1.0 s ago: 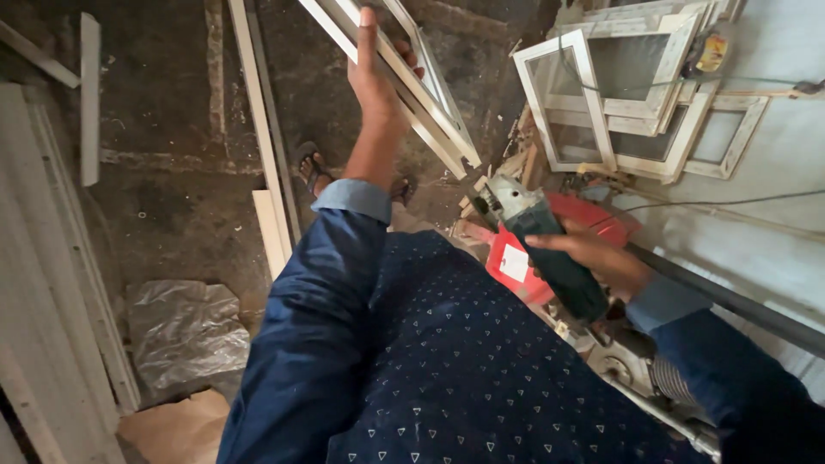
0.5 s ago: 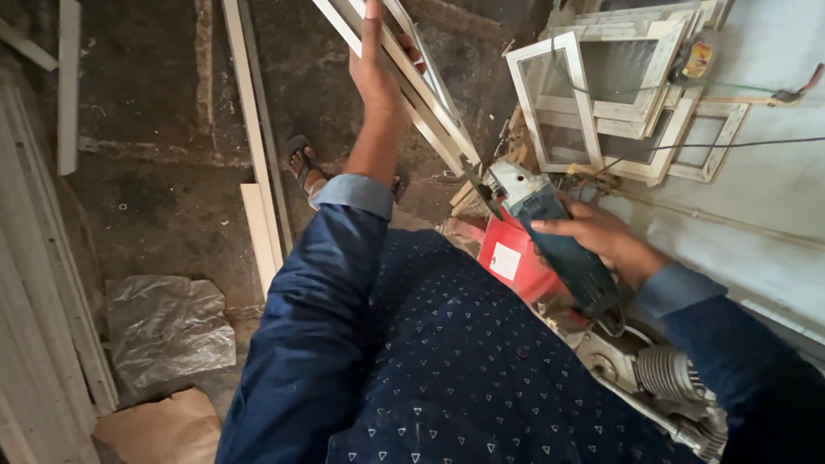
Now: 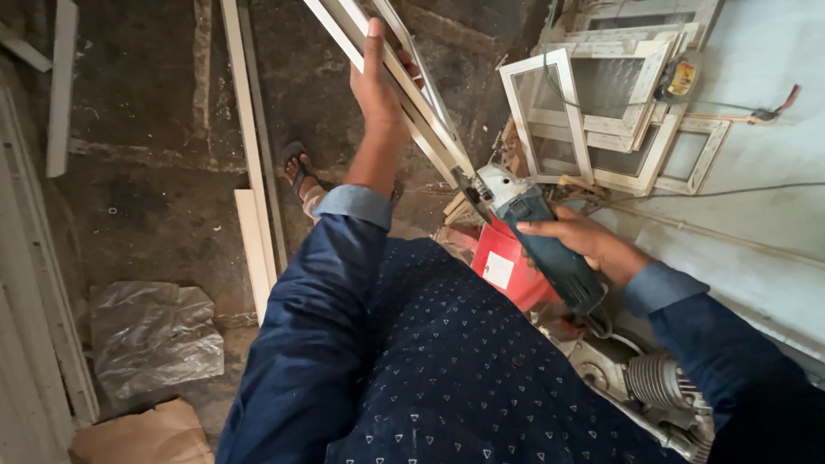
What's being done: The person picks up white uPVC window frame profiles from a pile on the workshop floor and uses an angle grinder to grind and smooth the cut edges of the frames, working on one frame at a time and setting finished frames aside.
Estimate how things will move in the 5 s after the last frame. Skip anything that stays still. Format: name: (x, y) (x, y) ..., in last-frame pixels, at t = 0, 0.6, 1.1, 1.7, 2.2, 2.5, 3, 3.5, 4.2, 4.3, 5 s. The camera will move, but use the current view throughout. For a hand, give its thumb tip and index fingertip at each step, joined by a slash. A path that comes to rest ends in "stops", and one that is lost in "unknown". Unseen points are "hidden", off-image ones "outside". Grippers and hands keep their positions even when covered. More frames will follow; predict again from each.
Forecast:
white uPVC window frame: (397, 77) (398, 74) (397, 77) (394, 68) (397, 66) (399, 66) (402, 68) (398, 68) (391, 65) (383, 56) (409, 8)
teal angle grinder: (539, 236) (557, 254) (543, 237) (539, 238) (540, 237) (542, 237) (552, 246) (546, 235) (549, 241) (545, 239) (537, 232)
left hand: (373, 29)/(387, 39) (376, 31)/(386, 39) (374, 32)/(385, 40) (377, 27)/(388, 40) (381, 26)/(392, 39) (381, 26)/(392, 36) (385, 23)/(392, 32) (384, 28)/(390, 36) (381, 30)/(383, 34) (387, 18)/(342, 14) outside
right hand: (523, 228)/(518, 225) (537, 243)/(531, 220) (526, 225)/(522, 221) (526, 227)/(526, 221) (529, 225)/(524, 218) (531, 225)/(524, 228) (544, 235)/(535, 239) (536, 226)/(528, 225) (535, 238)/(536, 235) (536, 239)/(532, 242) (536, 226)/(517, 236)

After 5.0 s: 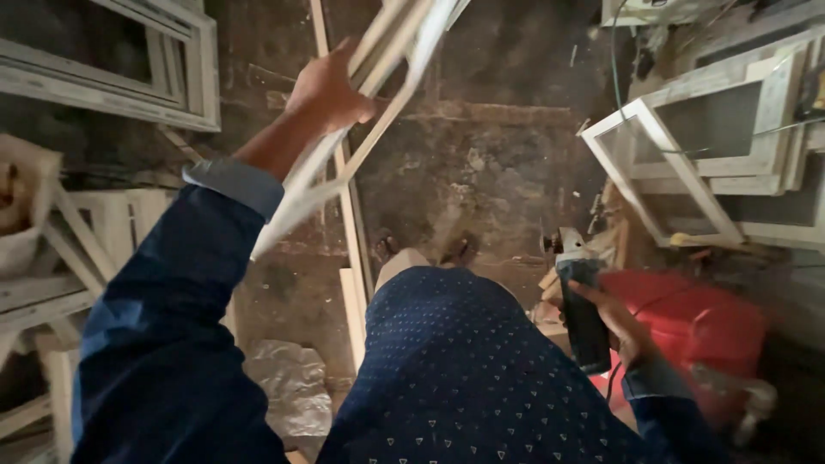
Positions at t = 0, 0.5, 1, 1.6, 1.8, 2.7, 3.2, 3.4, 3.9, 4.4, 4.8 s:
white uPVC window frame: (361, 116) (380, 79) (396, 24) (403, 4) outside outside outside outside outside outside outside
teal angle grinder: (579, 294) (582, 288) (553, 280) (537, 251) (532, 248) (507, 196) (516, 203) (510, 191) (521, 197) (557, 193) (497, 193)
left hand: (364, 108)/(356, 32) (361, 77)/(408, 57) (388, 54)/(424, 36) (435, 52)/(445, 10) (447, 55)/(459, 44) (479, 48)/(464, 50) (476, 38)/(460, 42) (476, 38)/(460, 40) (474, 41)/(461, 45) (471, 44)/(454, 50) (467, 46)/(450, 53)
right hand: (572, 286)/(557, 299) (577, 277)/(569, 281) (546, 273)/(547, 266) (522, 262)/(530, 244) (514, 256)/(528, 239) (481, 207)/(508, 193) (488, 212)/(517, 197) (486, 209)/(516, 192) (498, 224)/(535, 209) (520, 212)/(563, 186) (469, 207)/(500, 194)

